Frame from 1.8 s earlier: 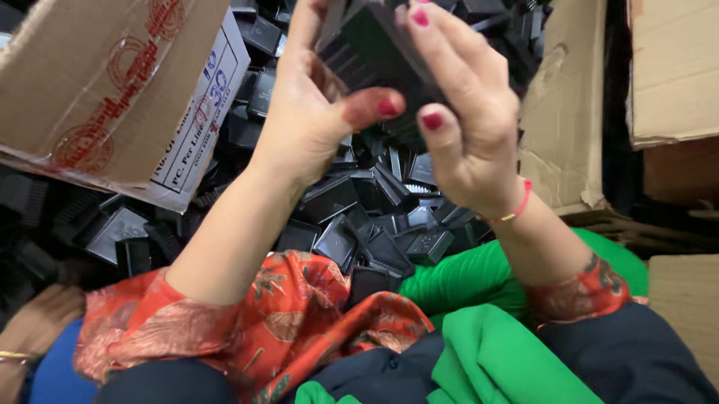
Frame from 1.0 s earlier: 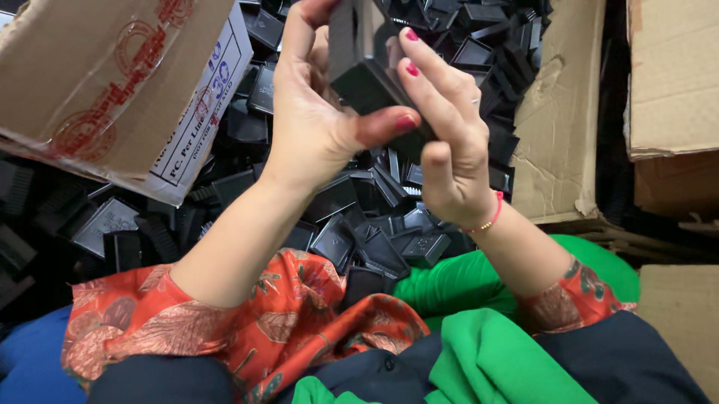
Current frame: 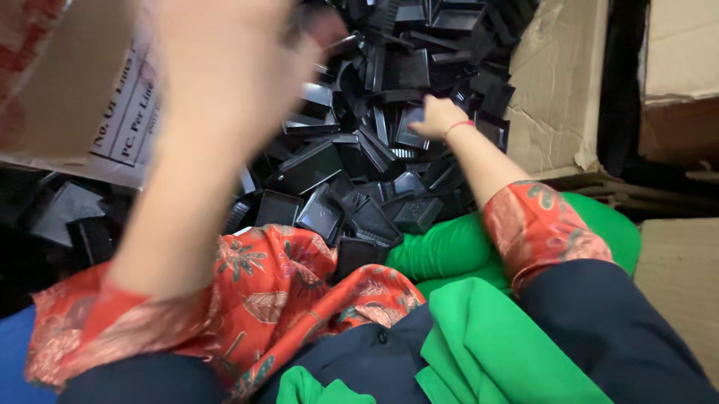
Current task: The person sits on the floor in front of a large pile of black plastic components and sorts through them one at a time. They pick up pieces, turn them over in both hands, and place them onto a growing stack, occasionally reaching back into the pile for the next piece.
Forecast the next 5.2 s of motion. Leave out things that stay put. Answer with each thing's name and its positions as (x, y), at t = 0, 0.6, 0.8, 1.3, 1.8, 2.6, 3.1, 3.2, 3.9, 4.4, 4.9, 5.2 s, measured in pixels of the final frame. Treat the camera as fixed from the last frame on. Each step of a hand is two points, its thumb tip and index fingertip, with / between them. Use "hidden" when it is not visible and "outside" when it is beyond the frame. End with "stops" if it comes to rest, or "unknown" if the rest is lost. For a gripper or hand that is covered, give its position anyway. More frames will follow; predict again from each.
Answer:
black ribbed plastic case lid: hidden (376, 100) (364, 39) (360, 20) (349, 47) hidden hidden hidden hidden hidden hidden hidden
black plastic case base: hidden hidden (258, 30) (318, 14) (318, 33) hidden hidden hidden hidden hidden hidden hidden
black ribbed plastic case lid: hidden hidden hidden hidden hidden hidden hidden hidden (360, 76) (383, 98) (367, 81) (340, 102)
black plastic case base: hidden hidden hidden hidden hidden hidden hidden hidden hidden (210, 192) (338, 116) (327, 117)
left hand: (323, 62)/(281, 6) (297, 159)/(300, 118) (293, 99)/(252, 18) (354, 71)/outside (337, 64)/outside (232, 47)/(137, 14) (233, 52)/(187, 31) (250, 75)/(206, 43) (310, 143)/(293, 106) (256, 214)/(252, 198) (337, 97)/(324, 73) (332, 113)/(315, 64)
right hand: (407, 128)/(426, 105) (386, 102)/(388, 88) (381, 59)/(378, 44) (368, 71)/outside (356, 89)/outside (394, 129)/(400, 115) (394, 155)/(389, 142) (383, 148)/(378, 133) (366, 69)/(366, 41) (394, 96)/(405, 43) (368, 115)/(390, 82) (357, 138)/(346, 81)

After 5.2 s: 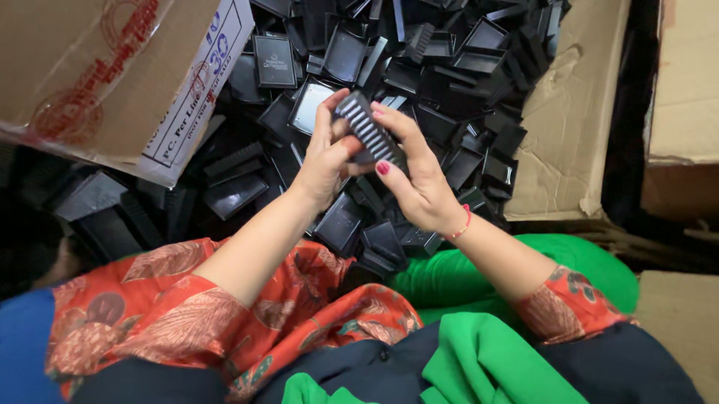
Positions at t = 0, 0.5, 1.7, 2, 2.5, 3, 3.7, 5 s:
black ribbed plastic case lid: (368, 130) (386, 126) hidden hidden hidden hidden hidden hidden
black plastic case base: (353, 141) (367, 136) hidden hidden hidden hidden hidden hidden
black plastic case base: (315, 107) (315, 107) (315, 107) (317, 105) (338, 83) (479, 40) (504, 75) (466, 73)
black ribbed plastic case lid: hidden hidden (371, 143) (373, 135) (389, 87) (596, 15) (552, 55) (487, 64)
left hand: (359, 138)/(347, 92) (372, 139)/(361, 83) unknown
right hand: (381, 165)/(378, 113) (400, 154)/(393, 99) (382, 133)/(387, 107) (366, 157)/(389, 127) (403, 98)/(406, 97) (579, 36)/outside (543, 88)/(567, 30) (492, 138)/(517, 52)

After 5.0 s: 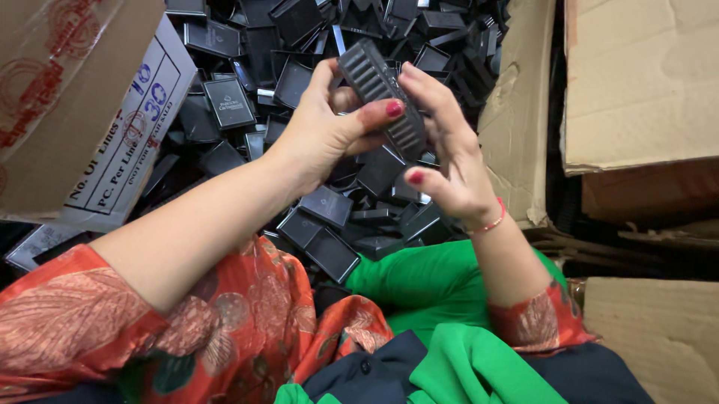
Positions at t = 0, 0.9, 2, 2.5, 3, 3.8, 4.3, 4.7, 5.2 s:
black plastic case base: (373, 107) (391, 89) (397, 98) hidden hidden hidden hidden hidden hidden
black ribbed plastic case lid: (385, 99) (413, 84) (412, 92) hidden hidden hidden hidden hidden hidden
black plastic case base: hidden hidden hidden hidden hidden (355, 88) (333, 66) (394, 88) (404, 94)
black notched plastic case lid: hidden hidden hidden hidden hidden (373, 178) (366, 140) (440, 80) (425, 76)
left hand: (389, 109)/(366, 70) (393, 108)/(378, 48) (390, 99)/(380, 58) (329, 122)/(315, 71) (344, 68)/(359, 56) (358, 137)/(353, 110) (360, 102)/(363, 97) (384, 69)/(385, 75) (412, 81)/(402, 63)
right hand: (402, 165)/(409, 86) (413, 133)/(434, 77) (406, 144)/(427, 84) (397, 140)/(406, 87) (381, 157)/(384, 129) (390, 186)/(373, 154) (374, 147)/(375, 138) (451, 89)/(428, 86) (425, 96)/(424, 65)

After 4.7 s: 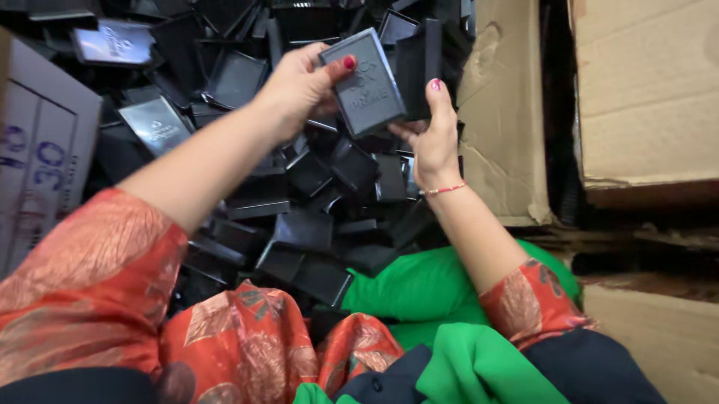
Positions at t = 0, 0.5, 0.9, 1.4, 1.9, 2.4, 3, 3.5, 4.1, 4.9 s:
black plastic case base: (363, 83) (379, 101) (369, 83) (400, 83) (371, 147) (376, 169) (390, 160) (380, 159) (356, 161) (371, 175)
black notched plastic case lid: (418, 70) (405, 82) (393, 85) (430, 87) (413, 141) (458, 120) (439, 147) (421, 152) (394, 157) (404, 172)
left hand: (347, 64)/(349, 66) (388, 90)/(369, 58) (378, 75)/(369, 27) (426, 108)/outside (406, 199)/(352, 55) (408, 219)/(356, 66) (418, 233)/(372, 56) (409, 229)/(360, 66) (386, 212)/(343, 92) (397, 228)/(353, 80)
right hand: (433, 82)/(403, 77) (409, 112)/(401, 64) (416, 117)/(413, 67) (458, 135)/(456, 66) (442, 209)/(435, 108) (480, 215)/(484, 109) (465, 223)/(470, 123) (451, 222)/(452, 124) (432, 224)/(426, 114) (432, 236)/(445, 151)

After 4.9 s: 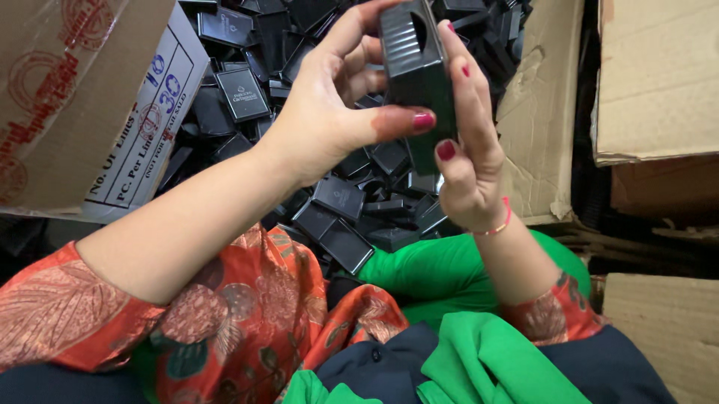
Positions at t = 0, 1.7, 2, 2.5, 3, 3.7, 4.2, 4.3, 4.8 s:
black plastic case base: hidden hidden (360, 126) (352, 86) (367, 95) (352, 87) hidden hidden hidden
black ribbed plastic case lid: hidden hidden (388, 152) (378, 152) (376, 137) (371, 85) hidden hidden hidden
left hand: (422, 126)/(407, 13) (376, 108)/(382, 96) (348, 166)/(361, 163) (346, 117)/(360, 53) (380, 125)/(333, 14) (368, 123)/(335, 32) unknown
right hand: (449, 148)/(465, 66) (391, 148)/(401, 122) (391, 158)/(405, 132) (383, 167)/(390, 141) (355, 136)/(359, 98) (378, 149)/(394, 74) (386, 129)/(398, 58) (401, 96)/(407, 61) (395, 159)/(399, 152)

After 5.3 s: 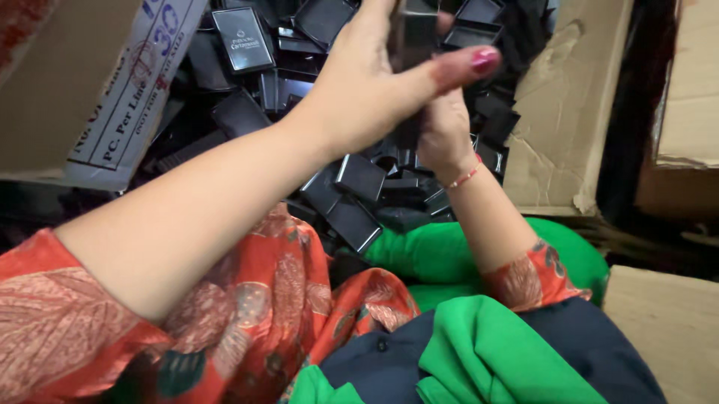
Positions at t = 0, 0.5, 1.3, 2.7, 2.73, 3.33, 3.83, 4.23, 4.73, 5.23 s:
black plastic case base: (413, 62) (418, 81) (416, 44) hidden hidden hidden hidden hidden hidden hidden
black plastic case base: hidden hidden hidden hidden hidden (365, 55) (368, 71) (344, 10) (340, 42) (415, 57)
black ribbed plastic case lid: hidden hidden hidden hidden hidden hidden hidden hidden (375, 87) (442, 62)
left hand: (453, 58)/(436, 9) (463, 75)/(402, 11) (445, 27)/outside (481, 96)/(408, 44) (481, 96)/(408, 44) outside outside outside outside (444, 7)/outside
right hand: (427, 79)/(405, 58) (338, 112)/(349, 104) (487, 65)/(463, 7) (406, 135)/(437, 103) (402, 145)/(437, 109) (384, 72)/(371, 28) (394, 25)/(389, 41) (389, 24)/(429, 1) (368, 108)/(362, 67) (457, 60)/(415, 16)

